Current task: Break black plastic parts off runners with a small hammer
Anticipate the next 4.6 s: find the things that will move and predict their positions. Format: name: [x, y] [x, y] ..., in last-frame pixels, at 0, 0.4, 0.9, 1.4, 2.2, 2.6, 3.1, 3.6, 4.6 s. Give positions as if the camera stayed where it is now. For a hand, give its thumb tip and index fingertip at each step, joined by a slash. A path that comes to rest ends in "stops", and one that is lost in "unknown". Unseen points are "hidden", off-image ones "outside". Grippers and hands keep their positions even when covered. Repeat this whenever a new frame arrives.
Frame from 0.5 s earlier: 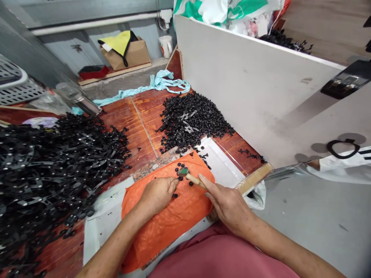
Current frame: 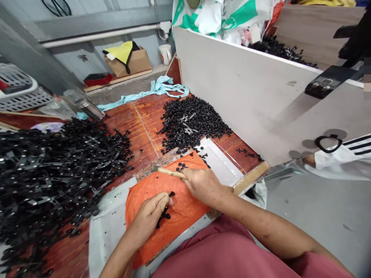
small wooden-handled hammer: [184, 177] [200, 177] [220, 177] [220, 175] [220, 175] [220, 175] [208, 183] [199, 189] [187, 190]
black plastic runner strip: [165, 209] [156, 220] [173, 194] [177, 192] [175, 192] [176, 193] [176, 193] [176, 194] [178, 196]
left hand: [168, 196]/[170, 208] [159, 204]/[166, 219] [172, 187]/[173, 197] [174, 187]/[172, 199] [174, 186]/[175, 195] [174, 188]/[174, 197] [175, 187]/[173, 195] [175, 187]/[175, 193] [175, 185]/[176, 179]

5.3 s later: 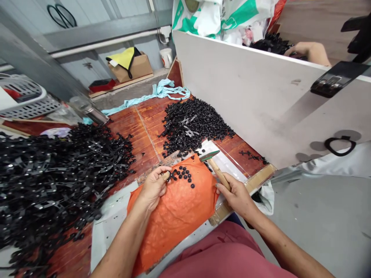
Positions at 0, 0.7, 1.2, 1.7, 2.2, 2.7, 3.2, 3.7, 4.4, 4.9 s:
small wooden-handled hammer: [222, 178] [205, 177] [195, 176] [196, 178] [214, 174] [218, 177] [218, 178] [215, 178] [197, 182] [197, 182]
black plastic runner strip: [170, 176] [172, 177] [173, 176] [172, 176] [171, 179] [175, 180] stops
left hand: [173, 172]/[170, 170] [177, 172]/[172, 171] [176, 171]/[173, 171] [176, 171]/[173, 171] [173, 173]/[171, 173] [178, 174]/[174, 174] stops
right hand: [217, 185]/[213, 176] [211, 183]/[201, 167] [203, 181]/[190, 167] [203, 182]/[191, 166] [217, 181]/[210, 166] [221, 183]/[214, 169] [220, 183]/[213, 169] [219, 185]/[211, 170] [208, 188]/[195, 173] [207, 188]/[195, 172]

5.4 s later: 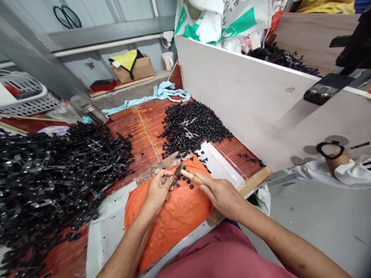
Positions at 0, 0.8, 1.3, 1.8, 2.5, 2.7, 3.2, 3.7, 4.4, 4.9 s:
small wooden-handled hammer: [195, 183] [192, 185] [222, 178] [223, 179] [221, 178] [221, 178] [221, 177] [221, 177] [200, 171] [201, 167]
black plastic runner strip: [174, 182] [182, 217] [170, 186] [172, 187] [173, 180] stops
left hand: [177, 174]/[172, 175] [180, 202]/[186, 188] [168, 173]/[172, 173] [168, 174]/[172, 173] [168, 168]/[173, 167] [170, 168]/[175, 167] [170, 168]/[174, 166] [170, 169]/[175, 167] [170, 168]/[173, 164] [170, 167]/[172, 164]

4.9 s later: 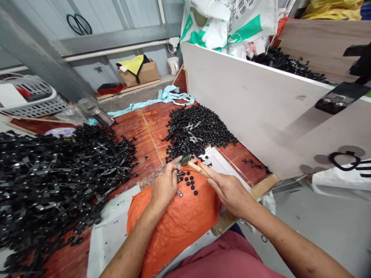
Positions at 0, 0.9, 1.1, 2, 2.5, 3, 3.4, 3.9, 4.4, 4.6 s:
small wooden-handled hammer: [205, 174] [209, 173] [197, 185] [222, 182] [220, 183] stops
black plastic runner strip: [177, 188] [173, 181] [180, 189] [171, 203] [174, 199] [176, 201] [181, 204] [181, 204] [181, 199] [181, 199]
left hand: [174, 172]/[175, 169] [171, 169]/[175, 161] [177, 179]/[176, 166] [172, 185]/[171, 195] [177, 184]/[174, 194] [180, 185]/[177, 196] [183, 188]/[181, 198] [183, 187]/[181, 197] [182, 184]/[180, 193] [182, 184]/[180, 193]
right hand: [208, 182]/[196, 166] [204, 181]/[197, 174] [190, 196]/[189, 191] [216, 188]/[213, 182] [216, 191]/[212, 186] stops

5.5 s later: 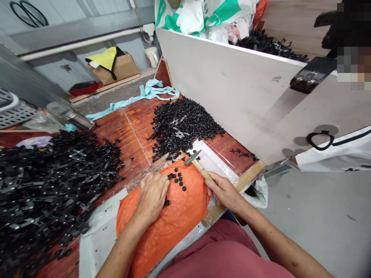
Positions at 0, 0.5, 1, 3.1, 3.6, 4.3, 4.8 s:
small wooden-handled hammer: [206, 176] [206, 175] [198, 178] hidden [220, 175] [216, 178] [194, 196]
black plastic runner strip: hidden hidden hidden hidden [144, 148] [174, 207] [165, 201]
left hand: [167, 181]/[167, 190] [169, 182]/[168, 189] [169, 179]/[168, 189] [168, 155]/[173, 145] [149, 148]/[151, 146] [172, 208]/[174, 216] [183, 213]/[187, 226]
right hand: [205, 179]/[202, 185] [205, 180]/[200, 179] [203, 185]/[192, 169] unknown

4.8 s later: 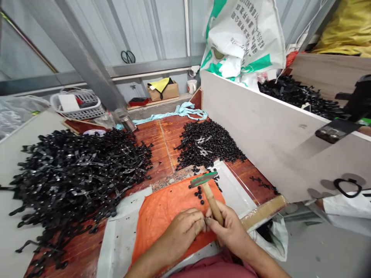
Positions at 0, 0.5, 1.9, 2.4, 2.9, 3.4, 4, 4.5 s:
small wooden-handled hammer: [216, 210] [227, 203] [229, 200] [229, 200] [228, 200] [210, 190] [207, 190] [205, 184]
black plastic runner strip: [189, 207] [182, 200] [186, 189] [186, 190] [186, 190] [187, 189] [187, 188] [180, 190]
left hand: [206, 222]/[206, 236] [186, 195]/[184, 208] [185, 190]/[183, 199] [185, 190]/[183, 199] [185, 191]/[182, 199] [187, 189]/[184, 198] [187, 188]/[184, 198] [180, 191]/[176, 204]
right hand: [207, 218]/[209, 219] [221, 207]/[217, 209] [230, 204]/[222, 199] [230, 204]/[221, 200] [230, 205]/[221, 196] [217, 199]/[205, 181] [213, 198]/[203, 180] [204, 189]/[201, 187]

